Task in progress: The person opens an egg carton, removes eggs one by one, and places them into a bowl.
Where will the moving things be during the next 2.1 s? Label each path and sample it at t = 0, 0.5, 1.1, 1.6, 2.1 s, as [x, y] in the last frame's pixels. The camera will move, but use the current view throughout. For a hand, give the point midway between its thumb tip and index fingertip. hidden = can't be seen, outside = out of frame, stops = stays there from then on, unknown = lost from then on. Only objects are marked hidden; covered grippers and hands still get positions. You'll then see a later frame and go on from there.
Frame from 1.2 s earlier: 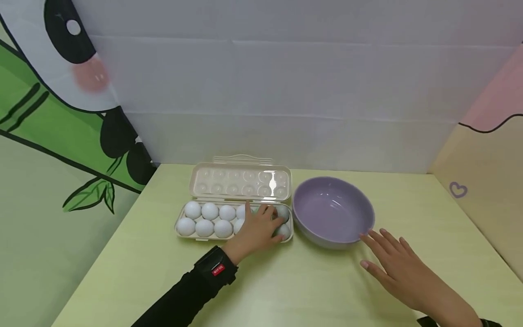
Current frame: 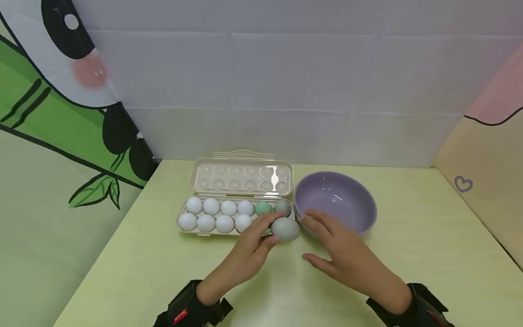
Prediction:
grey egg: [285, 229] [292, 238] [326, 196] [317, 208] [317, 210]
left hand: [275, 225] [277, 232] [250, 238] [243, 239] [243, 239]
right hand: [296, 237] [284, 241] [316, 199] [307, 210] [308, 211]

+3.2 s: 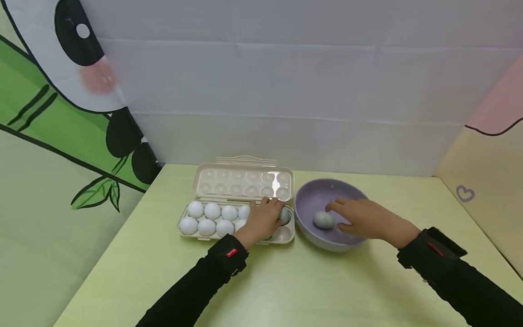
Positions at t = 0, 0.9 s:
right hand: [325, 219] [288, 222]

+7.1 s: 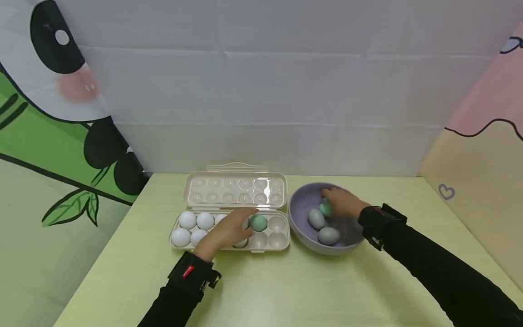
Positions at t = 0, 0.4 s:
green egg: [325, 209] [325, 228]
green egg: [258, 223] [252, 234]
left hand: [248, 219] [247, 230]

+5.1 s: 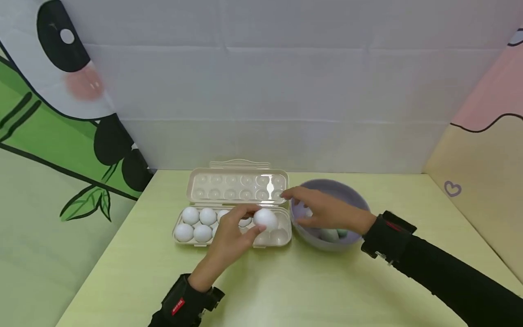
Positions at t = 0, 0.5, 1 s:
white egg: [265, 220] [271, 225] [294, 196]
left hand: [256, 219] [259, 224] [246, 227]
right hand: [281, 209] [261, 226] [286, 198]

